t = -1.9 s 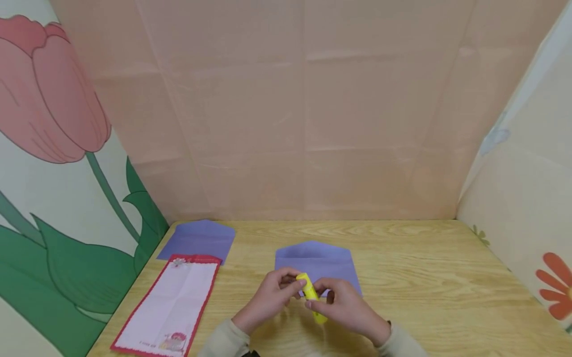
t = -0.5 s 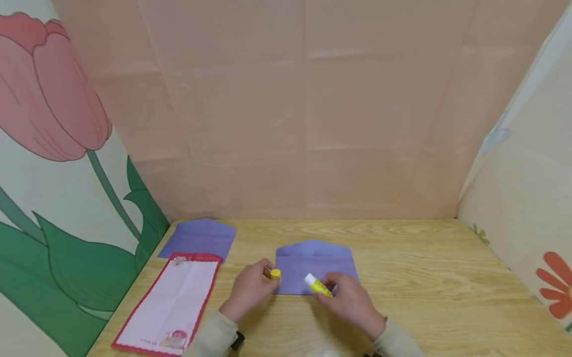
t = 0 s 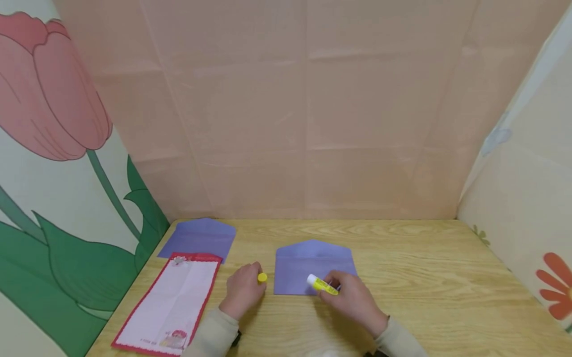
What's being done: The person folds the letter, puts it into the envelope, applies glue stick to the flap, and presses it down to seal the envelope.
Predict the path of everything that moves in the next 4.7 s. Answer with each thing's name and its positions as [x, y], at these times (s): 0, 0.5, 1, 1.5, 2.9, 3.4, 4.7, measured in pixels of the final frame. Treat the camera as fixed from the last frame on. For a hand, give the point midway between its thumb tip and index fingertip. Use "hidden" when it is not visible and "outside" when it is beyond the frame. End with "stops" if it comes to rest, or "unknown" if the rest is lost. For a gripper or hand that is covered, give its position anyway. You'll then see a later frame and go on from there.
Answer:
yellow glue stick: [323, 286] [322, 278] [308, 259] [287, 248] [294, 254] [306, 256] [335, 255]
left hand: [272, 281] [291, 291] [302, 305] stops
right hand: [332, 292] [329, 282] [313, 262] [292, 254] [301, 261] [313, 263] [343, 261]

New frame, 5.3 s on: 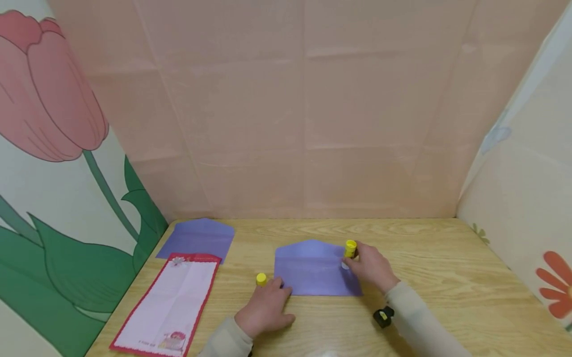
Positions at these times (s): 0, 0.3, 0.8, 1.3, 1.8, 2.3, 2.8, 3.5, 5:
yellow glue stick: [349, 252] [350, 252] [353, 250] [356, 243] [358, 244] [353, 248] [344, 256] [339, 263] [316, 283]
yellow glue stick cap: [261, 279] [261, 279] [261, 279] [261, 279] [261, 279] [262, 278] [262, 277] [262, 278] [297, 274]
left hand: [303, 305] [304, 305] [304, 305] [302, 304] [301, 304] [290, 279] [276, 275] [273, 280] [306, 275]
right hand: [356, 258] [357, 258] [360, 257] [362, 250] [363, 245] [363, 254] [355, 259] [347, 263] [323, 288]

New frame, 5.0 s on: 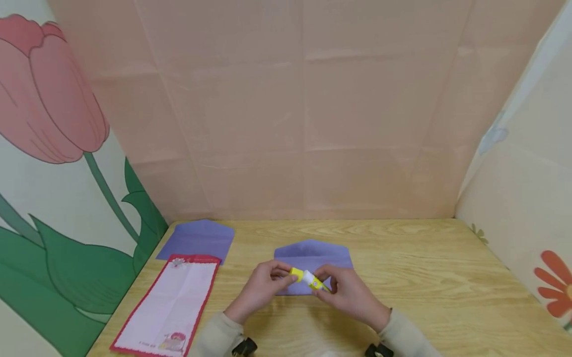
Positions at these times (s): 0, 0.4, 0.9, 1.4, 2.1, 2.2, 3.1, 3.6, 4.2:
yellow glue stick: [316, 283] [315, 285] [312, 285] [312, 285] [316, 285] [319, 283] [359, 269] [376, 259] [379, 256]
yellow glue stick cap: [297, 274] [299, 277] [301, 276] [303, 277] [307, 277] [311, 276] [359, 254] [379, 249] [382, 246]
left hand: [306, 276] [308, 277] [311, 278] [315, 279] [314, 280] [311, 279] [294, 275] [293, 269] [291, 264]
right hand: [323, 288] [320, 290] [318, 289] [319, 290] [323, 290] [327, 290] [370, 265] [387, 257] [392, 257]

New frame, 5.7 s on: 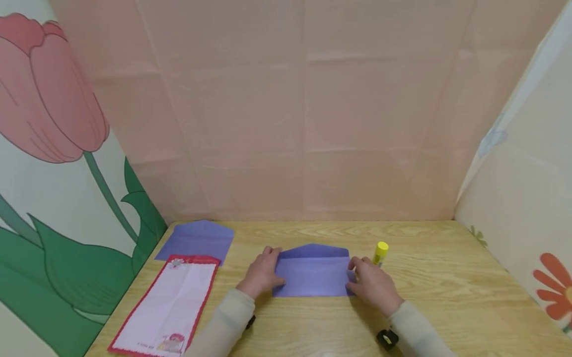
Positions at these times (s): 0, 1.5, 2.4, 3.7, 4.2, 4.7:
left hand: [294, 266] [309, 279] [296, 276] [300, 277] [292, 275] [289, 275]
right hand: [359, 279] [320, 280] [351, 276] [342, 279] [356, 275] [357, 275]

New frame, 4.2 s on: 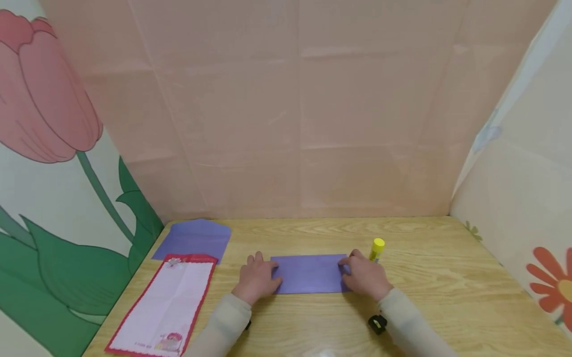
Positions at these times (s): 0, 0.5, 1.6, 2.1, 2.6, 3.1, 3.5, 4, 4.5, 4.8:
purple envelope: [309, 274] [310, 274] [309, 274] [310, 274] [309, 274] [310, 274] [310, 273] [309, 267] [307, 257] [305, 251]
left hand: [289, 272] [286, 273] [298, 283] [307, 283] [308, 289] [300, 313] [299, 310] [296, 300] [295, 287] [294, 280]

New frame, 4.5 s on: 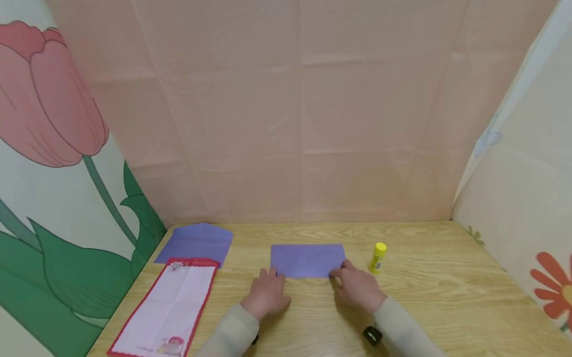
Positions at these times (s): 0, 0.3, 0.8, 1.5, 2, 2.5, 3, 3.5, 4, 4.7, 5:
purple envelope: [308, 261] [306, 255] [305, 247] stops
red-bordered letter paper: [167, 307] [167, 307] [167, 307] [167, 307] [167, 307] [167, 307] [167, 307] [167, 307] [168, 306] [180, 307] [187, 306]
left hand: [296, 291] [295, 284] [296, 273] [296, 270] [296, 268] [286, 272] [222, 284] [173, 294] [163, 300] [162, 304] [168, 300]
right hand: [345, 282] [342, 276] [339, 266] [337, 262] [337, 262] [339, 266] [341, 273] [343, 281] [346, 283] stops

